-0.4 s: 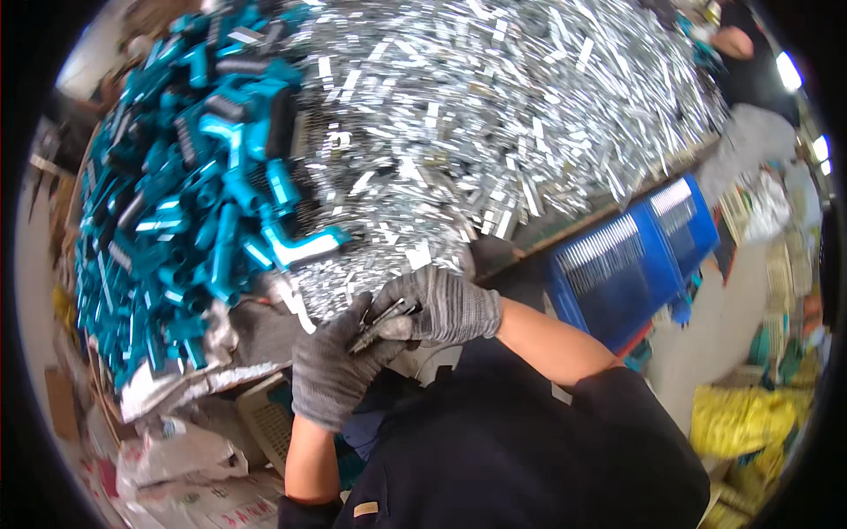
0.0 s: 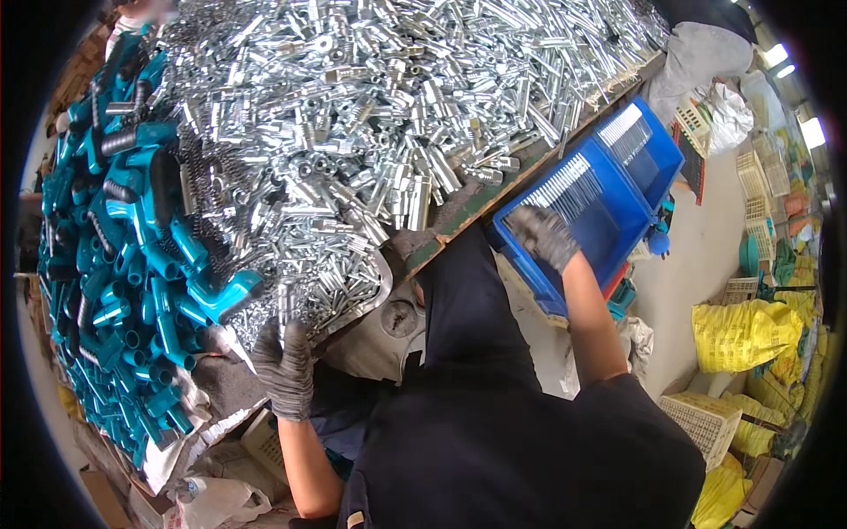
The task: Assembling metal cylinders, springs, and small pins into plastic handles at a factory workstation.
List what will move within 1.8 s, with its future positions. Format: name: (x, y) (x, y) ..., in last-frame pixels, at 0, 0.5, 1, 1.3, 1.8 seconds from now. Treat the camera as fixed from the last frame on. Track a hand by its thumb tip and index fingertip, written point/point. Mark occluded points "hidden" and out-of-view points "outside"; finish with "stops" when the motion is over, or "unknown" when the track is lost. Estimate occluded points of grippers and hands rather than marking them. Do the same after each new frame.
silver metal cylinder valve body: (285, 308) (278, 315) (347, 298) (305, 337) (303, 350)
thin metal rod with sleeve: hidden hidden (401, 267) (335, 309) (347, 260)
left hand: (297, 324)/(290, 323) (286, 326)/(291, 337) (375, 324)/(369, 316) (322, 351)/(320, 345) (294, 380)/(293, 364)
right hand: (518, 214)/(511, 217) (519, 231)/(520, 228) (396, 288)/(393, 273) (333, 275)/(339, 288) (363, 211)/(362, 221)

